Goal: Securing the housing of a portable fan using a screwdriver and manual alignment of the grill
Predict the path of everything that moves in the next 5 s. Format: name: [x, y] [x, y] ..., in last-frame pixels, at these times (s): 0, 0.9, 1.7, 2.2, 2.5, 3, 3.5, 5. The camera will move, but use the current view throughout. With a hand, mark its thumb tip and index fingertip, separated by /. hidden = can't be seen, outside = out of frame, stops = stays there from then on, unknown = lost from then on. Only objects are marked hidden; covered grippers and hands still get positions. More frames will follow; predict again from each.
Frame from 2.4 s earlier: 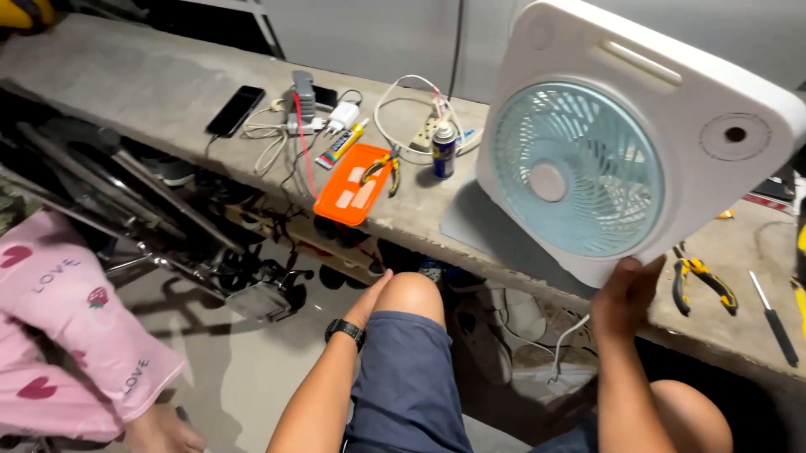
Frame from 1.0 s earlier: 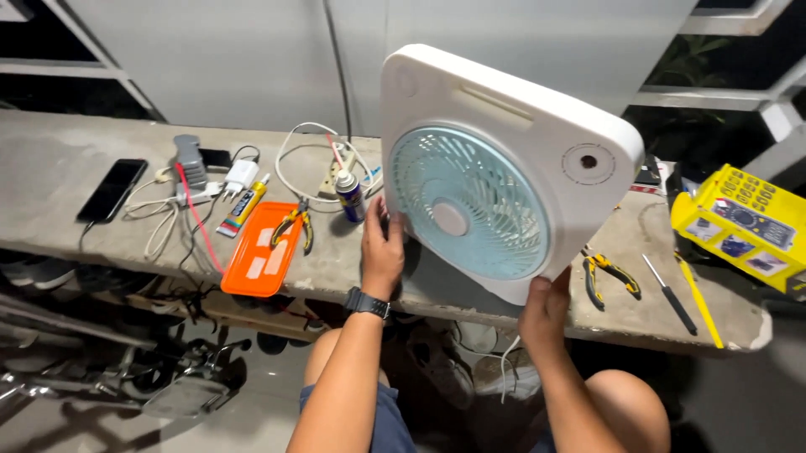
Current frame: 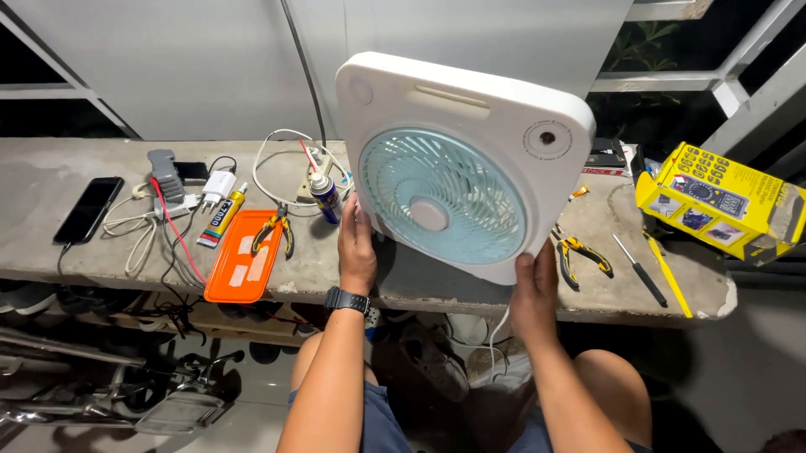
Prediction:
white box fan with light blue grill: [453, 174] [455, 178] [464, 177] [467, 173] [466, 176] [461, 180] stops
small round white cap: [361, 92] [356, 111] [361, 112] [366, 109] [363, 112] [357, 115] [354, 117] hidden
left hand: [360, 209]/[352, 191] [343, 207]/[361, 201] [365, 216]/[368, 203] [365, 217]/[371, 210] [361, 218]/[367, 203] [356, 127]/[317, 83] [361, 122]/[334, 83] [341, 132]/[349, 102]
right hand: [535, 255]/[542, 223] [551, 240]/[552, 213] [517, 246]/[556, 217] [534, 248]/[558, 218] [528, 247]/[555, 212] [538, 246]/[557, 214] [538, 251]/[554, 217] [542, 249]/[542, 218]

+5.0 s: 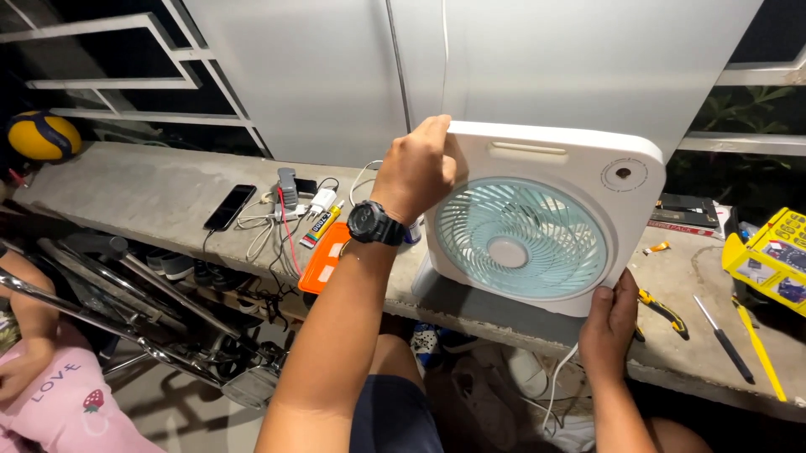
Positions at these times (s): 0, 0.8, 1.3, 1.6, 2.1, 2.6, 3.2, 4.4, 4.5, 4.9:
left hand: [432, 163]/[443, 141] [446, 158]/[446, 120] [444, 167]/[442, 119] [445, 161]/[445, 123] [444, 154]/[445, 122] [448, 158]/[445, 122] [427, 158]/[441, 123] [448, 146]/[449, 120] stops

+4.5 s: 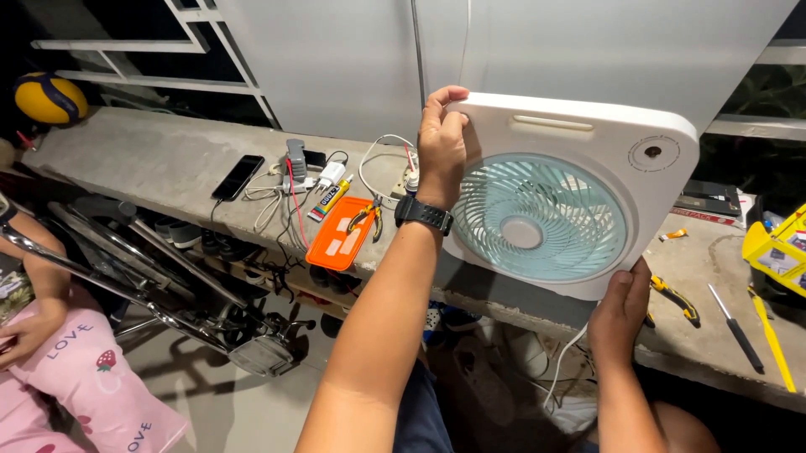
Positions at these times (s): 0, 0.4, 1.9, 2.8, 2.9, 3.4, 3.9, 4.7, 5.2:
left hand: [461, 119]/[465, 94] [459, 118]/[465, 95] [468, 144]/[455, 110] [463, 130]/[470, 100] [461, 135]/[469, 102] [457, 132]/[461, 100] [464, 118]/[461, 94] [452, 117]/[457, 103] [450, 128]/[456, 103]
right hand: [628, 269]/[633, 244] [630, 269]/[633, 245] [632, 268]/[632, 243] [633, 268]/[631, 243] [632, 270]/[631, 244] [633, 269]/[630, 244] [635, 269]/[630, 247] [636, 272]/[622, 253] [636, 275]/[618, 263]

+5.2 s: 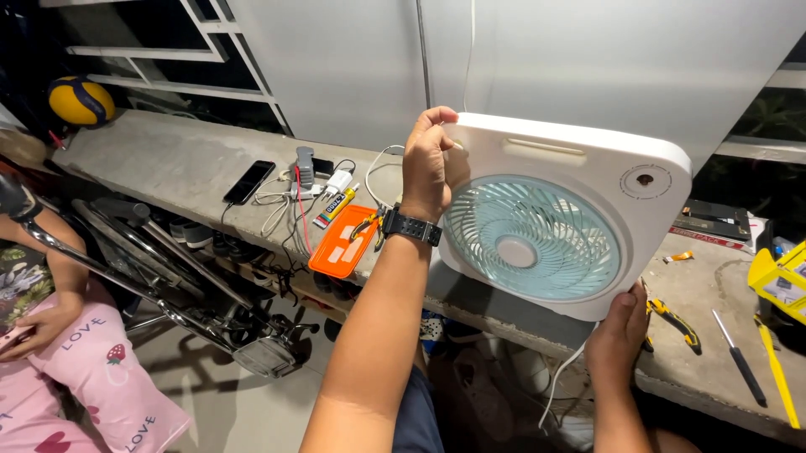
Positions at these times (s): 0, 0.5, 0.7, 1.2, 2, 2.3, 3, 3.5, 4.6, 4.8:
white box fan with light blue grill: [547, 216] [540, 214] [543, 213] [539, 213] [532, 213] stops
small round white cap: [453, 146] [452, 142] [459, 146] [462, 184] [512, 246] [501, 237] [456, 142] stops
left hand: [446, 144]/[452, 120] [448, 141]/[454, 115] [449, 142]/[455, 118] [429, 123]/[457, 110] [426, 126]/[454, 113] [428, 127]/[454, 111] [445, 144]/[459, 110] [450, 138]/[455, 111] stops
right hand: [630, 296]/[615, 282] [493, 190]/[504, 170] [459, 159]/[463, 137] [474, 188]/[471, 190] [522, 255]/[511, 251] [508, 244]/[498, 239] [460, 151]/[463, 145] [467, 144]/[470, 137] [467, 144]/[474, 115] [464, 143]/[473, 114]

